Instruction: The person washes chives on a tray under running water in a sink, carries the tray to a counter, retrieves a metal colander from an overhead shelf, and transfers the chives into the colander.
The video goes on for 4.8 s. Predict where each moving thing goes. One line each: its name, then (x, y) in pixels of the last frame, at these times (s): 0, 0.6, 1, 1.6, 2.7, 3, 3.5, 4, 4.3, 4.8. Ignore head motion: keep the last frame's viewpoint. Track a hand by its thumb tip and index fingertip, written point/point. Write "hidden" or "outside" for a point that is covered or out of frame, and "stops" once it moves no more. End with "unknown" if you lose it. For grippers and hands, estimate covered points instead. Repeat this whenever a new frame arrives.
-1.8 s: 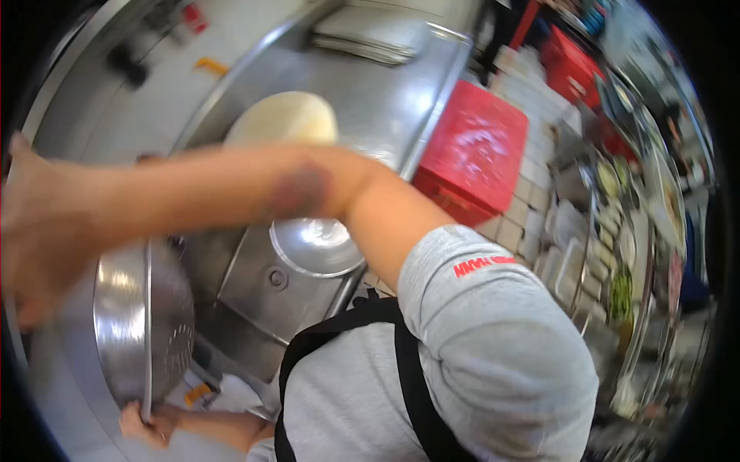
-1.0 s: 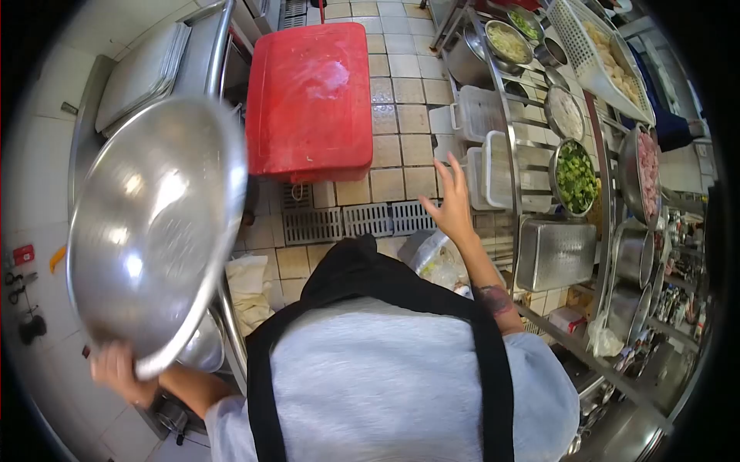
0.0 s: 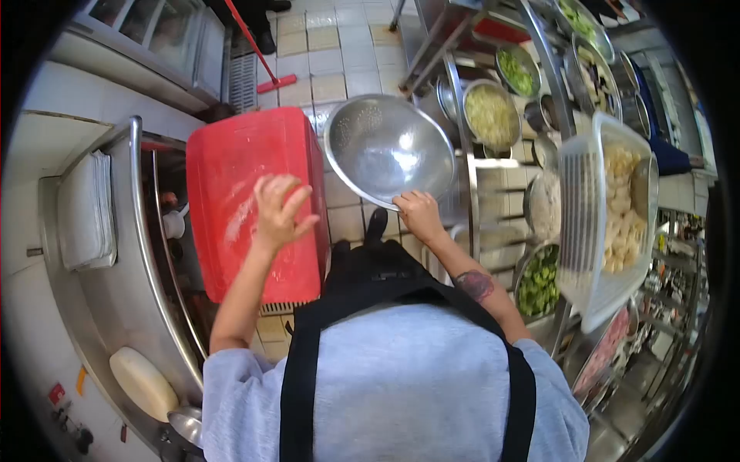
metal colander: (388, 150) outside outside outside outside outside outside (602, 12) (616, 41) (642, 107)
left hand: (318, 212)/(305, 186) (311, 54)/(309, 48) outside outside outside outside outside outside (605, 43)/(605, 46) (588, 45)/(586, 44)
right hand: (400, 205)/(402, 203) outside outside outside outside outside outside outside/(592, 3) (605, 30)/(609, 34) (637, 98)/(639, 103)

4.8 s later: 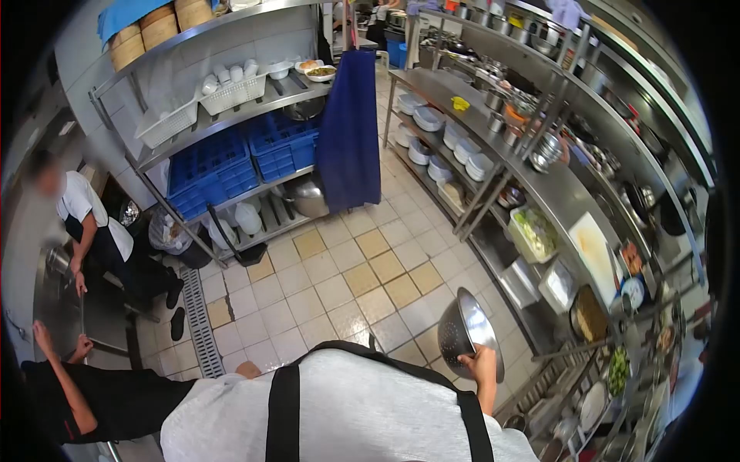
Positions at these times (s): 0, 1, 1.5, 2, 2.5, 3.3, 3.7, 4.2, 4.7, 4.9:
metal colander: (468, 335) (423, 112) (380, 67) (377, 41) (384, 36) (407, 39) (403, 30) (405, 26) (404, 23) (401, 21)
left hand: (259, 371)/(257, 373) (390, 118)/(389, 121) (364, 87)/(368, 93) (354, 67)/(355, 70) (346, 89)/(343, 92) (368, 49)/(366, 50) (357, 43)/(351, 42) (366, 34)/(361, 35) (359, 40)/(354, 42) (357, 40)/(353, 40)
right hand: (461, 360)/(468, 349) (431, 123)/(431, 121) (391, 72)/(389, 71) (385, 45)/(385, 44) (387, 39)/(388, 39) (407, 39)/(409, 40) (404, 32)/(405, 32) (406, 27)/(408, 27) stops

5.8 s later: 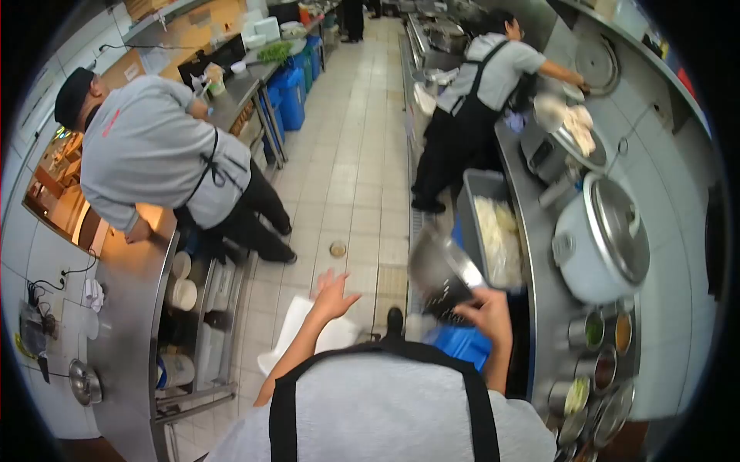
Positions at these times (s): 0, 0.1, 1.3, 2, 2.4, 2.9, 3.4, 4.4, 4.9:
metal colander: (445, 275) (436, 242) (352, 77) (270, 67) (252, 71) (254, 60) stops
left hand: (356, 299)/(343, 275) (339, 283)/(323, 266) (326, 74)/(330, 86) (275, 67)/(271, 71) (266, 69)/(261, 75) (263, 59)/(261, 66) (288, 39)/(291, 43) (275, 45)/(274, 49) (276, 30)/(271, 36)
right hand: (459, 310)/(465, 301) (454, 274)/(460, 266) (368, 70)/(368, 68) (322, 31)/(316, 27) (305, 27)/(300, 25) (271, 34)/(267, 34) (256, 52)/(253, 55) (281, 41)/(276, 46) (278, 33)/(270, 38)

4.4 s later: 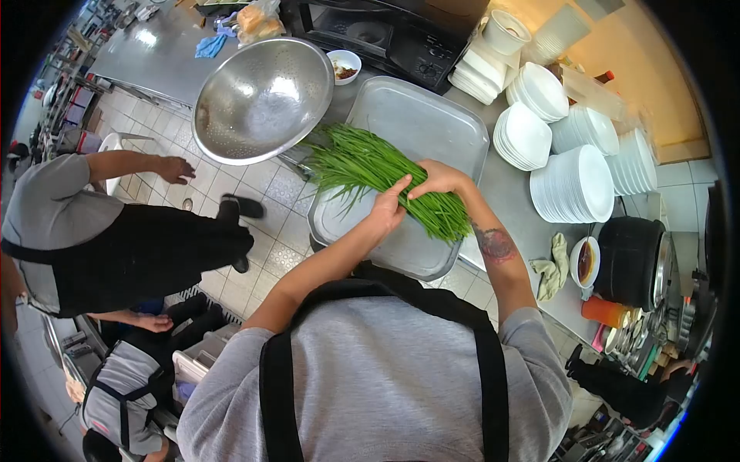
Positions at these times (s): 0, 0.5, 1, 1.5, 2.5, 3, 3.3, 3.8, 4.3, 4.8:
metal colander: (264, 100) (264, 100) (264, 100) (264, 100) (264, 100) (264, 100) (263, 105) (265, 125) (336, 158) (323, 150)
bunch of green chives: (391, 179) (416, 138) (447, 88) (440, 80) (255, 96) (248, 89) (250, 94) (235, 118) (286, 120) (264, 120)
left hand: (408, 176)/(407, 173) (454, 184)/(433, 160) (476, 157)/(452, 119) (471, 154)/(445, 115) (214, 107)/(215, 99) (226, 109)/(216, 114) (208, 136)/(208, 144) (217, 186)/(222, 180) (282, 221)/(277, 200) (263, 218)/(260, 201)
right hand: (412, 198)/(408, 179) (446, 192)/(438, 159) (461, 163)/(461, 118) (456, 160)/(455, 120) (266, 66)/(256, 55) (269, 72)/(269, 49) (337, 67)/(334, 55) (423, 191)/(425, 188) (411, 99)/(417, 89) (461, 215)/(465, 211)

